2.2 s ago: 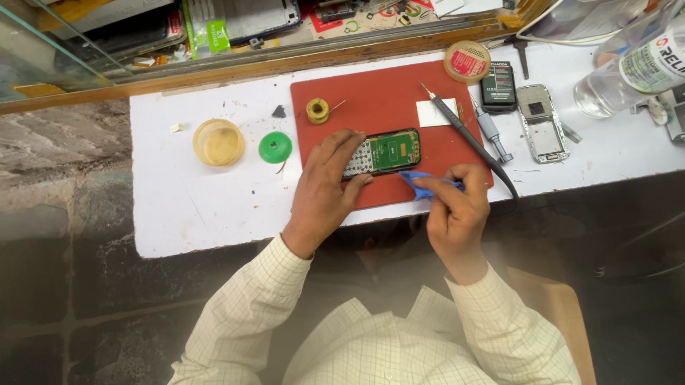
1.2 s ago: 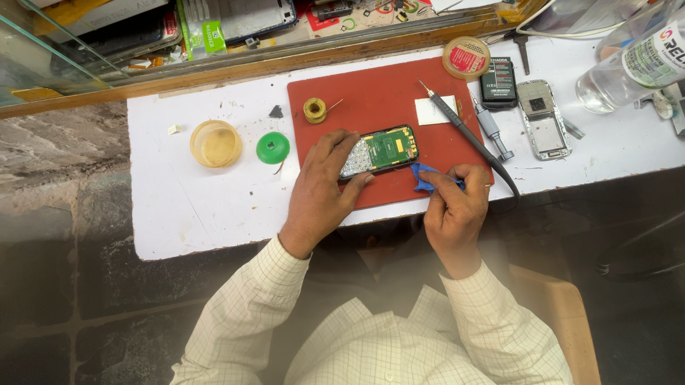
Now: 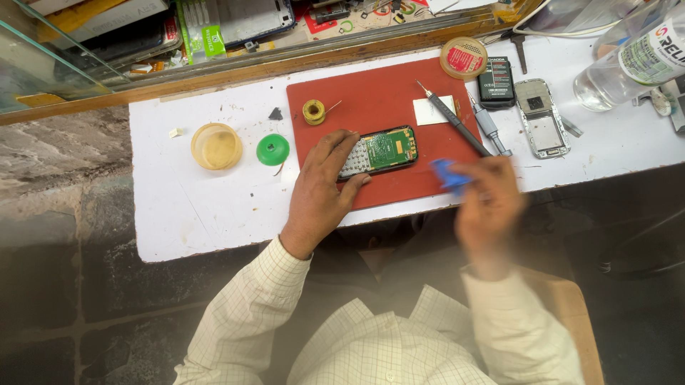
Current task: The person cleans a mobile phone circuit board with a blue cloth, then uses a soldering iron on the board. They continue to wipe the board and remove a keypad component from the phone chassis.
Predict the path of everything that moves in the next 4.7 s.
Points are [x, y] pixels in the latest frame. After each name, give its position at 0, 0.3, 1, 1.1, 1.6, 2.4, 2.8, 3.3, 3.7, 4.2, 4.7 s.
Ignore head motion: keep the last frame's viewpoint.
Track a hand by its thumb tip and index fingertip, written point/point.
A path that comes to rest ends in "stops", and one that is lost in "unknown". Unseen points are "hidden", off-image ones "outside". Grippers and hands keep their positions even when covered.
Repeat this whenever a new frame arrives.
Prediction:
blue cloth: [451, 176] [641, 129] [648, 118] stops
soldering iron: [458, 126] [458, 126] [467, 129] [495, 132] [385, 218] [406, 235] [465, 211] [464, 200] [445, 203] [442, 200] [437, 199]
left hand: [368, 178]/[356, 135] [368, 180]/[357, 136] [369, 179]/[358, 136] [370, 177]/[356, 134] [415, 229]/[433, 241] [432, 248]/[434, 286] [364, 177]/[325, 133] [367, 184]/[338, 140] [367, 186]/[341, 138] [367, 187]/[345, 141] [367, 187]/[343, 143]
right hand: [477, 191]/[458, 171] [667, 141]/[668, 143] [482, 151]/[490, 141] [507, 154]/[514, 149] [419, 277]/[427, 273] [420, 286]/[418, 240] [458, 211]/[462, 195] [470, 203]/[461, 185] [426, 198]/[432, 176] [422, 192]/[427, 180] [419, 191]/[423, 180]

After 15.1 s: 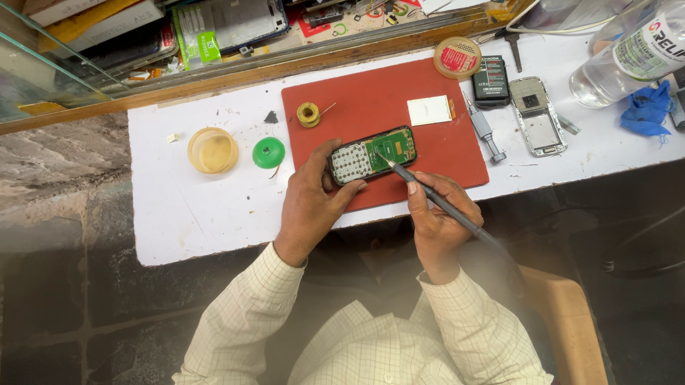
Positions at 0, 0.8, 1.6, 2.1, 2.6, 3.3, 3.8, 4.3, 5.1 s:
soldering iron: [433, 196] [439, 194] [674, 201] hidden hidden hidden hidden hidden hidden
opened phone with green circuit board: [372, 155] [372, 152] [374, 150] [375, 145] [365, 146] [357, 159] [371, 153] [391, 151] [380, 159]
left hand: [364, 185]/[339, 141] [364, 181]/[335, 136] [363, 176]/[336, 135] [366, 173]/[342, 137] [355, 172]/[336, 138] [344, 184]/[329, 147] [356, 179]/[342, 145] [371, 178]/[357, 141] [361, 186]/[348, 148]
right hand: [414, 184]/[420, 174] [421, 182]/[424, 173] outside unknown

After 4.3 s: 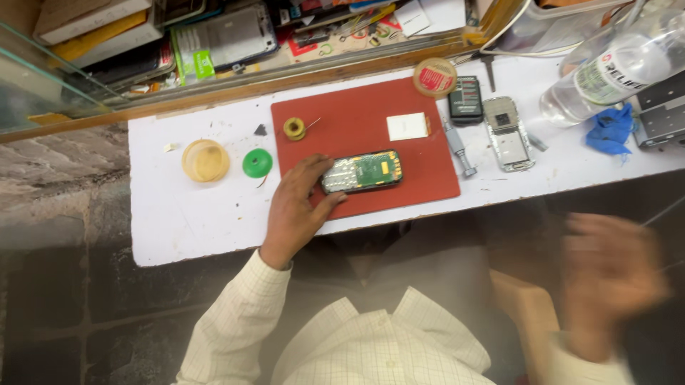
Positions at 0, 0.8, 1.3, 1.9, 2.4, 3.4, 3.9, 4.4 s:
blue cloth: [610, 129] [610, 129] [615, 139] [340, 188] [341, 184] [405, 169] [557, 130] [480, 148]
opened phone with green circuit board: [362, 172] [352, 180] [347, 182] [343, 186] [348, 184] stops
left hand: [343, 196]/[330, 162] [333, 204]/[322, 168] stops
right hand: [579, 240]/[603, 222] [399, 201]/[410, 172] [609, 164]/[617, 157] [357, 191]/[348, 175] [358, 199]/[347, 179] [413, 170]/[400, 152] [562, 113]/[563, 114] [683, 103]/outside

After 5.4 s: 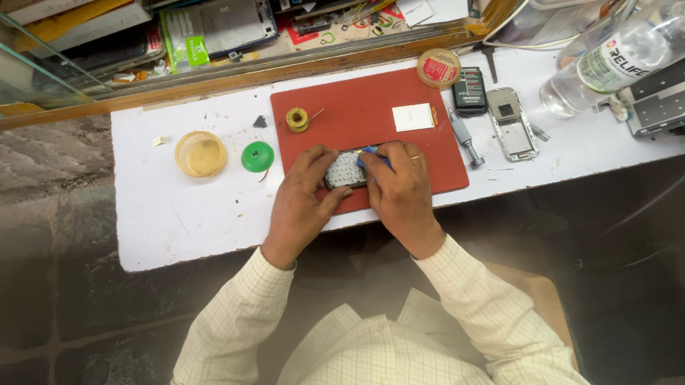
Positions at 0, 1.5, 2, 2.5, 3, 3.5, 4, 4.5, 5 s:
blue cloth: [366, 156] [375, 163] [380, 175] [377, 164] [375, 154] [380, 174] [379, 156] [402, 168] [376, 153]
right hand: [372, 168]/[365, 152] [376, 182]/[361, 159] [378, 193]/[364, 168] [375, 180]/[361, 157] [372, 174]/[360, 150] [376, 190]/[363, 166] [376, 179]/[364, 151] [397, 186]/[389, 160] [375, 169]/[364, 145]

